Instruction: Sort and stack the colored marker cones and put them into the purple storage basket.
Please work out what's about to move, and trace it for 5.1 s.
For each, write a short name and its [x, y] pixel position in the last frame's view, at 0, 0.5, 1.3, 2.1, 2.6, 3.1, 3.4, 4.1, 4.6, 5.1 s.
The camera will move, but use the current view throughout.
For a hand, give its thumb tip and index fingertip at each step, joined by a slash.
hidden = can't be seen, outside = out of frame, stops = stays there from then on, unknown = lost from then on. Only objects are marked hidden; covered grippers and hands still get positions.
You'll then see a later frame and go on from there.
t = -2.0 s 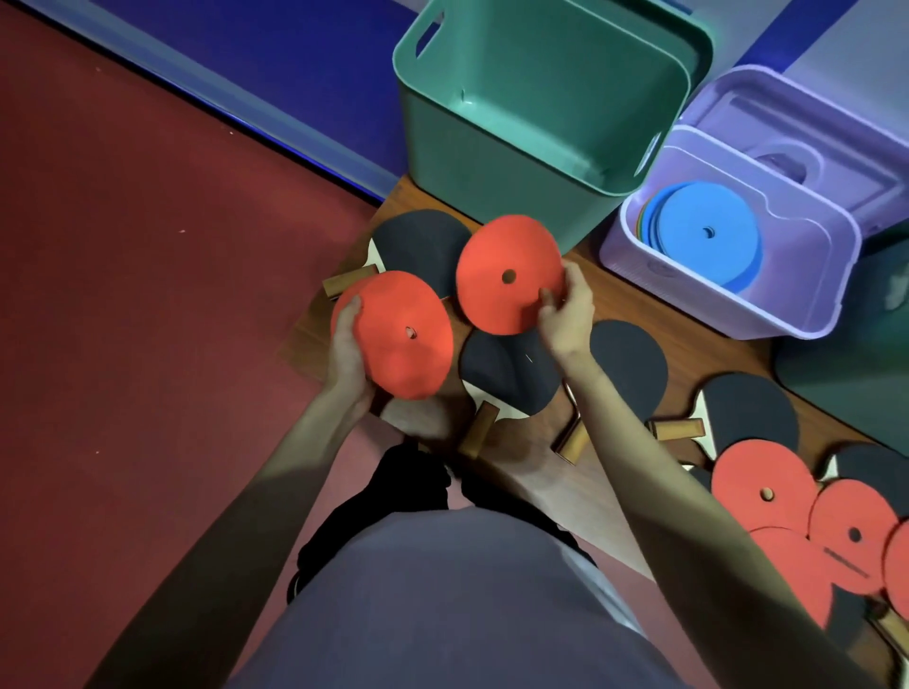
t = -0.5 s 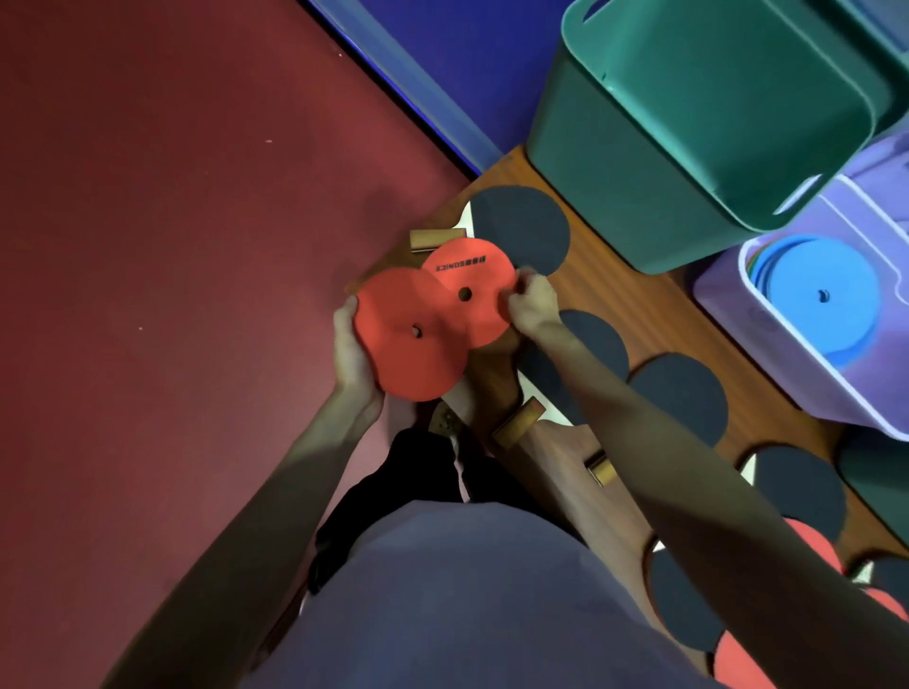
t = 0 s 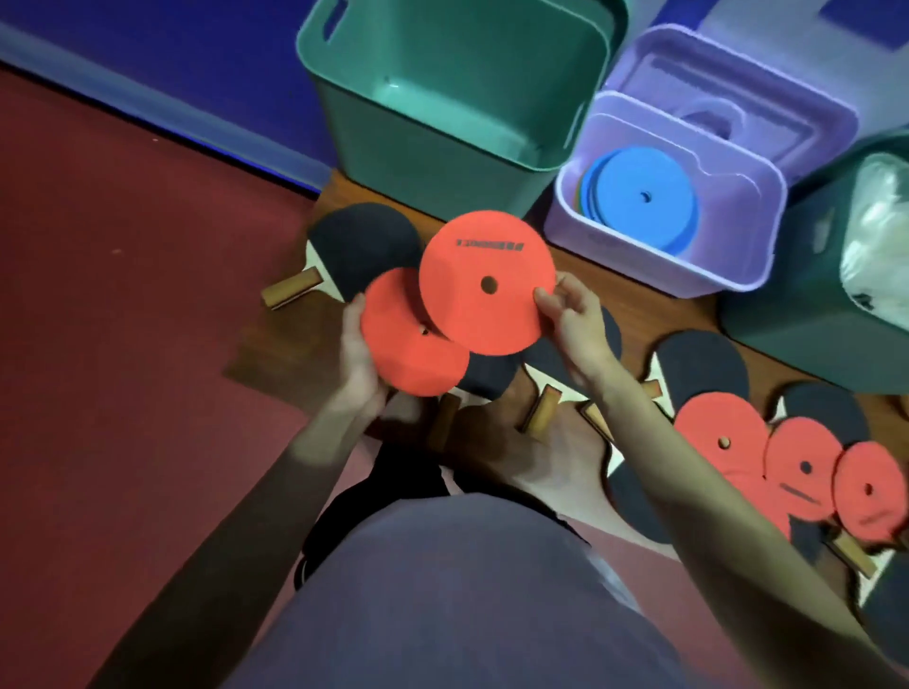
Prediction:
stack of red marker discs: hidden [613, 293] [659, 193] [654, 200] stops
red marker disc with lettering: [489, 284] [619, 287] [660, 191] [653, 198] stops
red marker disc: [723, 440] [723, 440] [723, 440] [723, 440] [723, 440] [729, 448] [728, 451] [753, 430] hidden hidden
red marker disc: [763, 503] [763, 503] [763, 503] [763, 503] [763, 503] [755, 534] [755, 534] [880, 501] [777, 445] [779, 429]
right hand: [534, 292]/[531, 288] [673, 301]/[669, 284] [714, 206]/[709, 213] [715, 233]/[721, 227] [794, 431]/[798, 417] [744, 535]/[780, 537] [740, 535]/[788, 540] [893, 514]/[905, 501] [784, 464]/[774, 456] [760, 469]/[799, 484]

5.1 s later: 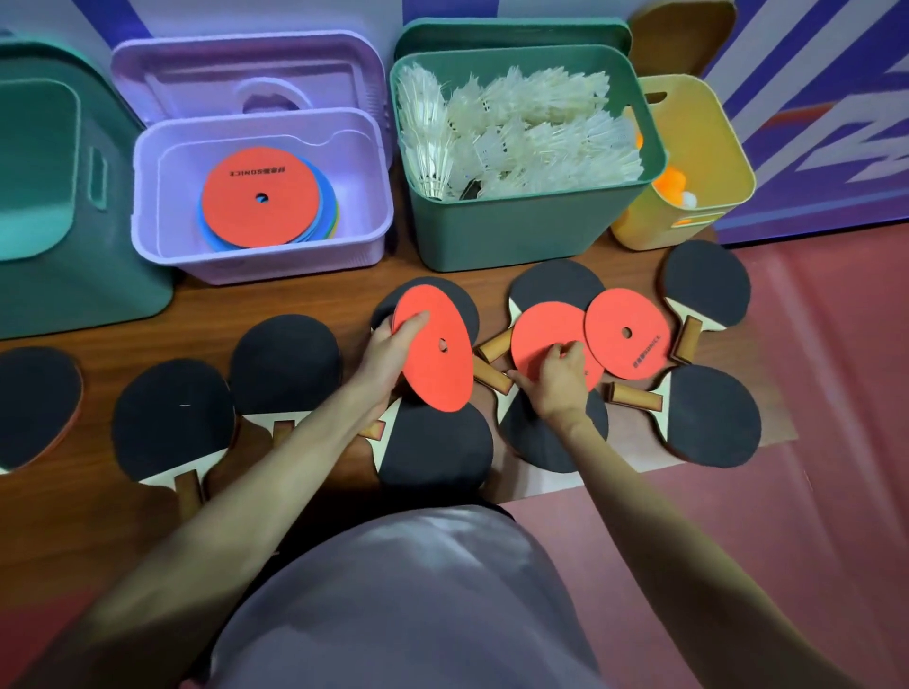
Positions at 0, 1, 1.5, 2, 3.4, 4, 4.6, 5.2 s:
red marker disc with lettering: [551, 338] [449, 337] [459, 330] [469, 324] hidden hidden hidden hidden
red marker disc with lettering: [626, 332] [626, 332] [629, 331] [615, 321] [294, 279] [256, 183] [251, 189] [251, 192]
left hand: [426, 313]/[426, 309] [408, 289]/[438, 315] unknown
right hand: [511, 372]/[554, 362] [482, 366]/[460, 354] [573, 352]/[593, 332] [591, 335]/[592, 333] [339, 271]/[345, 286] [307, 170]/[311, 170] [304, 203]/[307, 189] [301, 410]/[306, 390]

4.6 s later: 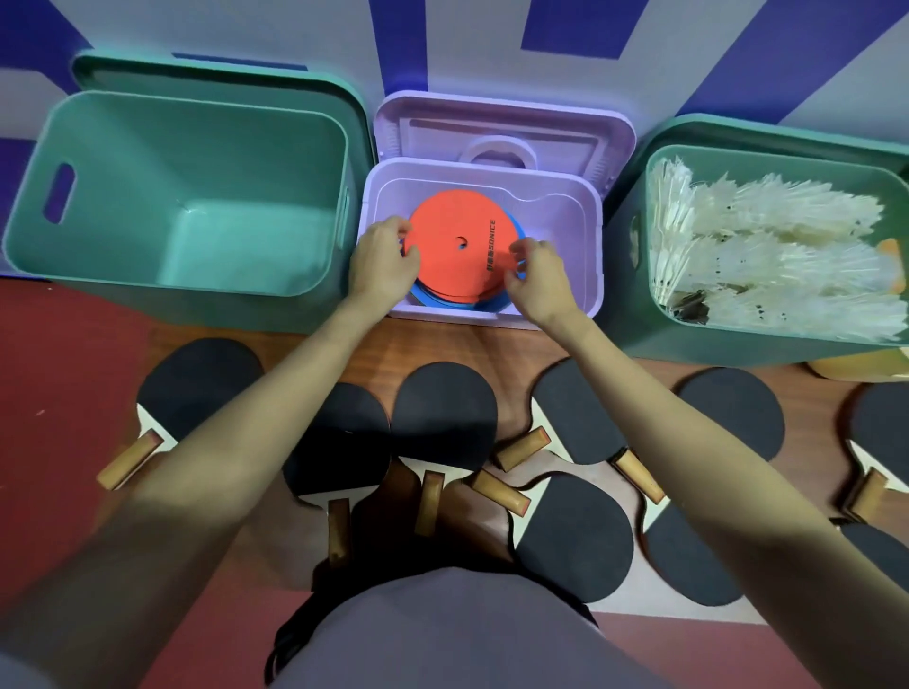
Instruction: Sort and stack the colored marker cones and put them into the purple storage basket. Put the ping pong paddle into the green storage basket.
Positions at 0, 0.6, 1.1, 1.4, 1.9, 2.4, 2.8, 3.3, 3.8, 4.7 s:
black ping pong paddle: [338, 443] [338, 443] [335, 445] [330, 446] [296, 453] [237, 431] [103, 258] [175, 218] [227, 239] [215, 275]
black ping pong paddle: [443, 416] [443, 416] [444, 420] [442, 422] [439, 425] [405, 392] [296, 252] [232, 171] [204, 170] [209, 229]
left hand: [406, 247]/[408, 234] [354, 457]/[338, 426] [362, 522]/[302, 502] [352, 531]/[306, 513] [295, 506]/[287, 517] [231, 504]/[207, 528] [93, 325]/[56, 332] [159, 222]/[134, 236] [208, 242]/[182, 250] [142, 242]/[166, 240]
right hand: [513, 271]/[514, 254] [466, 479]/[471, 456] [416, 515]/[444, 503] unknown

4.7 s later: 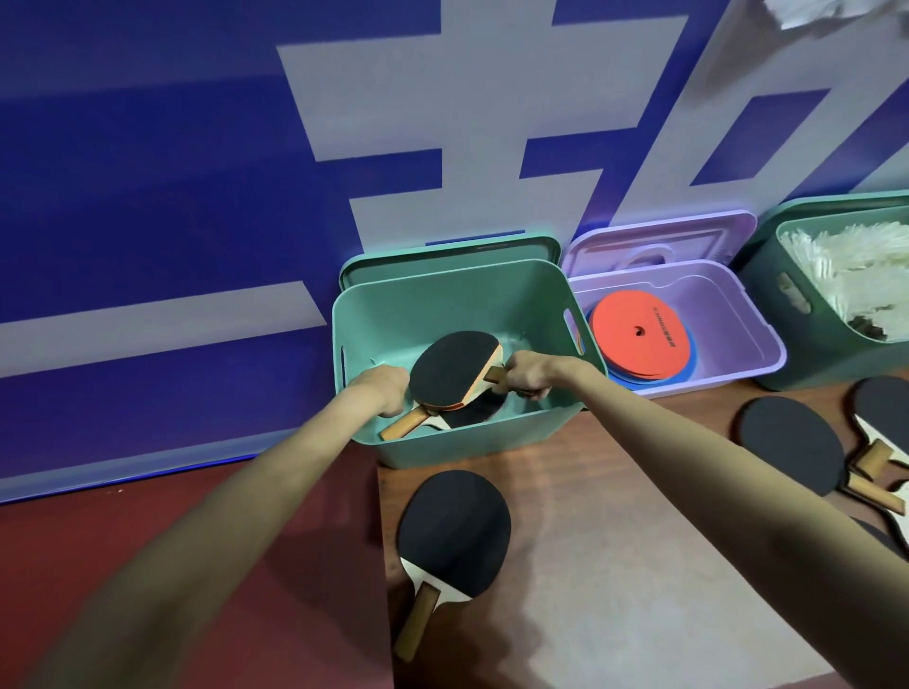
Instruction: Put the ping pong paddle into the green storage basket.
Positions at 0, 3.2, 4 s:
black ping pong paddle: [453, 536] [650, 423] [464, 367]
black ping pong paddle: [456, 369] [556, 416] hidden
black ping pong paddle: [881, 540] [889, 491] [604, 326]
left hand: [390, 397]/[397, 391] [632, 511]/[610, 507] [425, 408]/[427, 406]
right hand: [497, 390]/[510, 391] [786, 495]/[801, 510] [594, 412]/[611, 420]

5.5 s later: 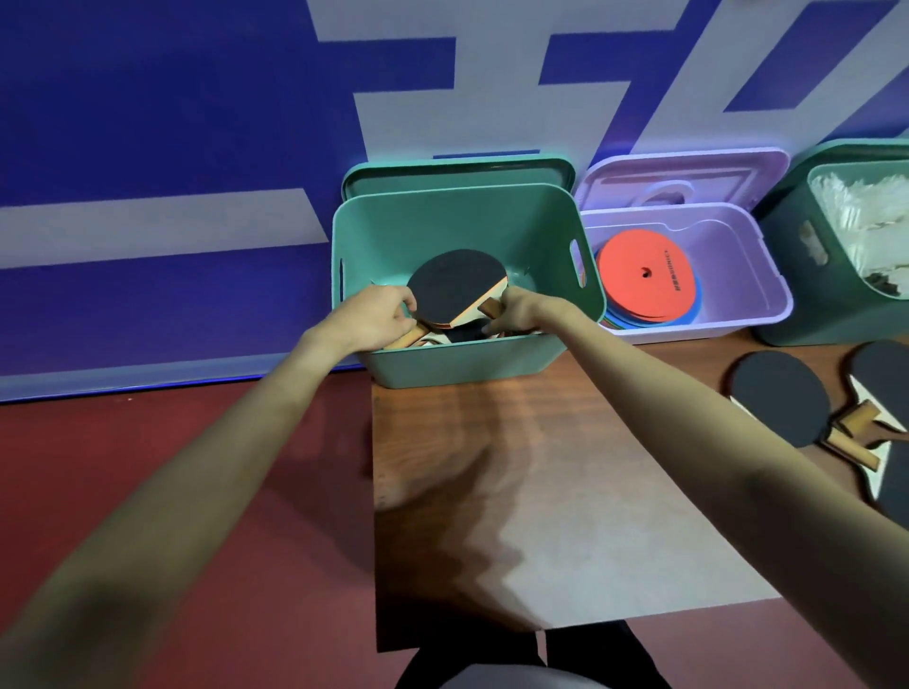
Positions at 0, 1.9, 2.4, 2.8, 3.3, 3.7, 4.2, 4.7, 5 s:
black ping pong paddle: [778, 398] [811, 401] [811, 404] [817, 407] [698, 271] [499, 260] [470, 284] hidden hidden
black ping pong paddle: [893, 483] hidden hidden hidden [788, 299] [625, 216] [543, 214] [471, 279] [463, 286]
left hand: [410, 317]/[413, 310] [758, 460]/[735, 435] [752, 431]/[734, 425] [744, 430]/[728, 432] [618, 335]/[594, 335] [434, 298]/[416, 307] [430, 316]/[413, 315] [394, 336]/[391, 334] [410, 314]/[400, 316]

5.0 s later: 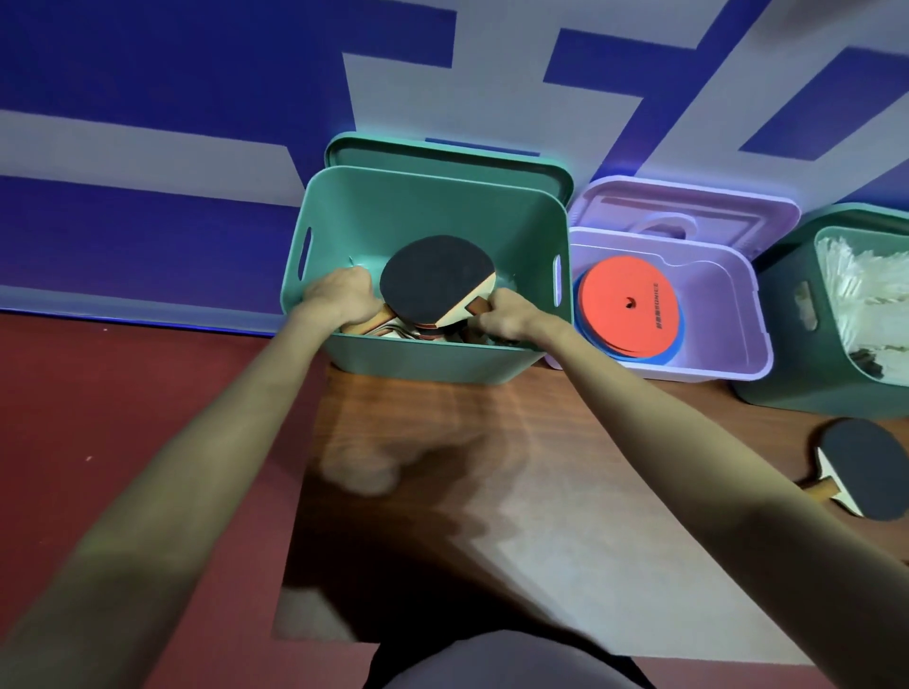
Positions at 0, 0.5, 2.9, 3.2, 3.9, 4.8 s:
black ping pong paddle: [865, 467] [865, 467] hidden [812, 480] [559, 280] [430, 282]
black ping pong paddle: hidden hidden hidden outside [656, 273] [506, 244]
left hand: [373, 299]/[365, 300] [432, 289]/[433, 285] unknown
right hand: [469, 327]/[476, 326] [513, 310]/[511, 299] unknown

